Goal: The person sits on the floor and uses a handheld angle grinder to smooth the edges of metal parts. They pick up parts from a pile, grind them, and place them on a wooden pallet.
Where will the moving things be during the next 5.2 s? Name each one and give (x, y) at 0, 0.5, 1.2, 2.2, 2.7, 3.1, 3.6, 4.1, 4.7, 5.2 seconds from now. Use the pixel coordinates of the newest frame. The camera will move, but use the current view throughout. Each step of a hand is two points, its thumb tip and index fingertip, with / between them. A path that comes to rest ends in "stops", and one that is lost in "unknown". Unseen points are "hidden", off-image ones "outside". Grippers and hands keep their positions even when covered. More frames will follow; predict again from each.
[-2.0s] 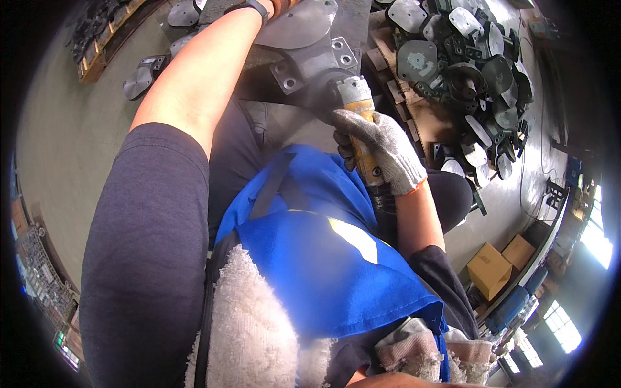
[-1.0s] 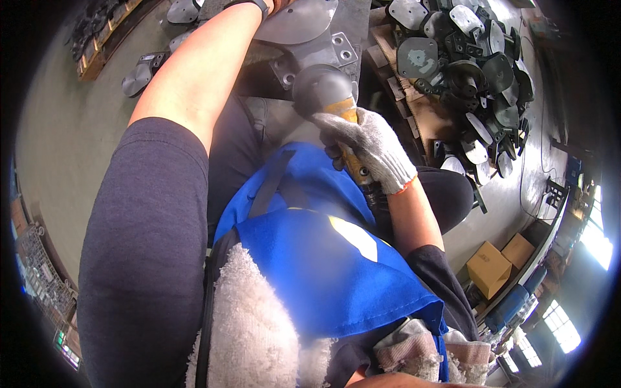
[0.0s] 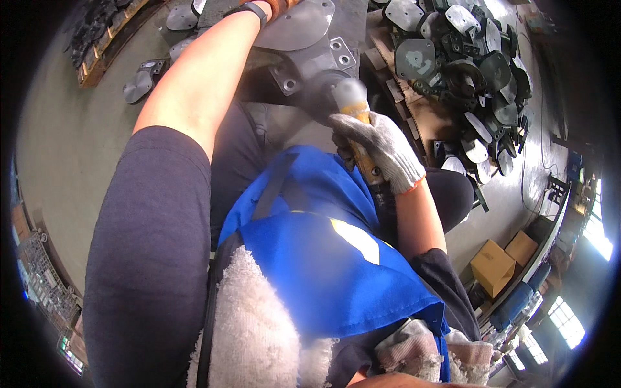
yellow angle grinder: (356, 118) (357, 115) (360, 101) (372, 108) (360, 113) (348, 123) (376, 119) (417, 141) (361, 102) (362, 59)
metal bracket with oval plate: (299, 34) (298, 35) (295, 35) (285, 35) (283, 37) (283, 37) (286, 37) (284, 38) (288, 41) (290, 44)
left hand: (279, 4)/(279, 3) (275, 7)/(275, 7) (274, 7)/(272, 5) (274, 4)/outside (280, 4)/outside (282, 3)/outside outside outside outside outside
right hand: (333, 118)/(341, 131) (336, 113)/(343, 127) (341, 97)/(342, 110) (352, 104)/(352, 120) (338, 109)/(338, 125) (325, 119)/(333, 138) (361, 116)/(356, 128) (412, 138)/(398, 136) (344, 101)/(340, 113) (347, 57)/(342, 69)

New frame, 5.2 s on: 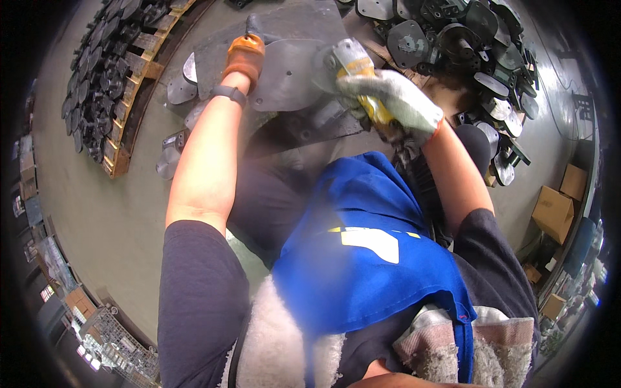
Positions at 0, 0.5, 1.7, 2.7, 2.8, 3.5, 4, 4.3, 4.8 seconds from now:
yellow angle grinder: (361, 80) (392, 136) (407, 125) (426, 119) (428, 120) (425, 125) (417, 129) (432, 147) (533, 192)
metal bracket with oval plate: (291, 80) (294, 79) (289, 72) (176, 131) (180, 128) (190, 137) (190, 124) stops
left hand: (256, 25)/(252, 42) (261, 34)/(254, 41) (264, 49)/(257, 47) (160, 111)/(152, 118) (165, 115)/(157, 121) (178, 138)/(172, 150) (191, 161)/(189, 162) (174, 177)/(170, 181) (176, 51)/(176, 44)
right hand: (347, 85)/(347, 95) (376, 141)/(376, 150) (395, 130)/(387, 129) (423, 126)/(414, 121) (424, 126)/(414, 121) (411, 138)/(411, 131) (409, 131)/(402, 123) (426, 150)/(414, 143) (536, 197)/(526, 180)

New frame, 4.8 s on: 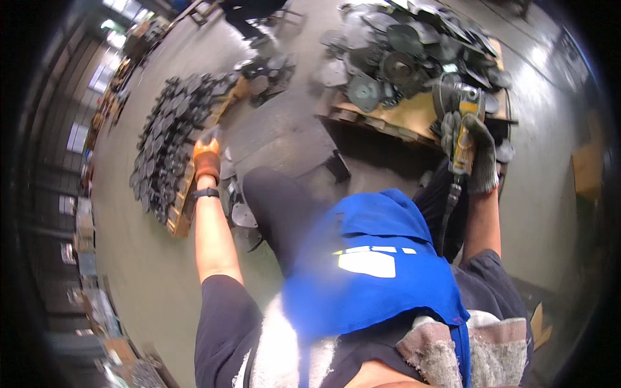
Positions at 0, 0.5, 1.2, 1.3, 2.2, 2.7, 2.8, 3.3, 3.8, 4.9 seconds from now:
yellow angle grinder: (466, 118) (509, 147) (517, 151) (518, 151) (519, 151) (502, 132) (494, 125) (446, 114) (364, 121) (349, 152)
metal bracket with oval plate: (462, 129) (462, 129) (462, 129) (462, 129) (457, 133) (398, 115) (371, 111) (274, 146) (285, 152) (279, 155)
left hand: (214, 135)/(214, 132) (332, 104)/(329, 102) (393, 133)/(393, 131) (426, 142)/(427, 146) (449, 138)/(450, 141) (377, 108)/(384, 112) (349, 106)/(355, 108) (251, 134)/(260, 136) (263, 141)/(262, 149) (265, 139)/(261, 143)
right hand: (470, 118)/(453, 115) (518, 148)/(505, 144) (530, 156)/(515, 144) (530, 157)/(515, 146) (532, 157)/(515, 150) (516, 136)/(500, 128) (504, 129)/(489, 122) (448, 120)/(435, 116) (356, 126)/(353, 136) (339, 160)/(342, 165)

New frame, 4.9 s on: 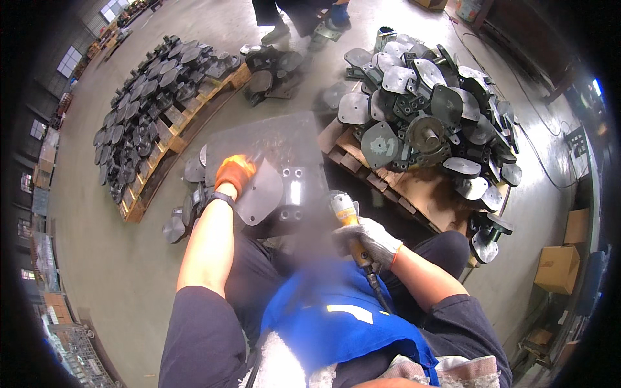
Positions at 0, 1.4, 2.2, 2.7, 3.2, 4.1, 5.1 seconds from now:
yellow angle grinder: (350, 226) (387, 185) (324, 150) (323, 145) (324, 150) (315, 150) (333, 156)
metal bracket with oval plate: (264, 192) (257, 194) (241, 185) (230, 180) (218, 180) (212, 184) (223, 185)
left hand: (251, 163)/(245, 163) (247, 152)/(240, 159) (238, 164)/(231, 174) (240, 165)/(235, 174) stops
right hand: (336, 234)/(337, 236) (377, 192)/(371, 191) (316, 155)/(319, 161) (313, 150)/(318, 157) (314, 157)/(325, 164) (306, 156)/(314, 162) (324, 164)/(336, 170)

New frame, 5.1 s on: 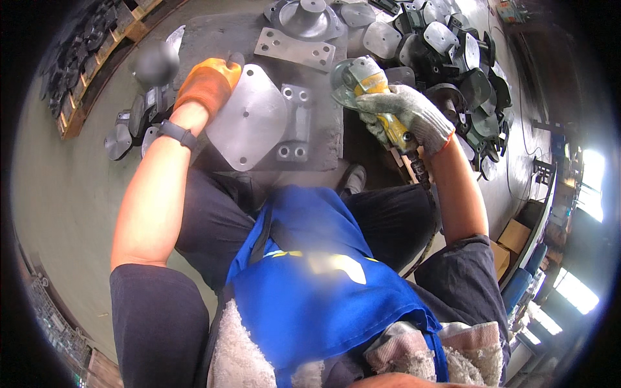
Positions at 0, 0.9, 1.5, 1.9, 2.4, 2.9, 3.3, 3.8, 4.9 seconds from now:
yellow angle grinder: (375, 95) (374, 98) (367, 81) (363, 78) (372, 84) (376, 86) (365, 81) (351, 79) (385, 99)
right hand: (363, 101)/(368, 110) (364, 102)/(361, 112) (354, 81)/(352, 93) (350, 80)/(350, 90) (362, 87)/(361, 98) (369, 86)/(365, 98) (351, 83)/(351, 95) (339, 84)/(342, 95) (374, 103)/(372, 112)

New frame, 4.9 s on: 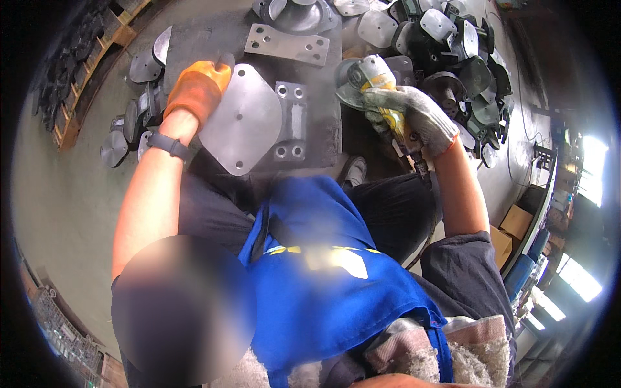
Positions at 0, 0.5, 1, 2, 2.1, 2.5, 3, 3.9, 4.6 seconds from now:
yellow angle grinder: (382, 92) (364, 85) (362, 86) (345, 71) (350, 74) (359, 82) (344, 79) (350, 86) (339, 85)
left hand: (225, 58)/(211, 74) (336, 152)/(344, 136) (344, 127)/(341, 116) (354, 138)/(349, 132) (362, 135)/(360, 132) (366, 146)/(364, 140) (352, 146)/(350, 137) (350, 154)/(346, 146) (337, 158)/(335, 149)
right hand: (371, 96)/(368, 105) (354, 85)/(349, 91) (356, 95)/(350, 97) (327, 65)/(329, 85) (334, 70)/(335, 87) (348, 84)/(348, 92) (335, 85)/(328, 89) (341, 95)/(336, 93) (341, 96)/(334, 98)

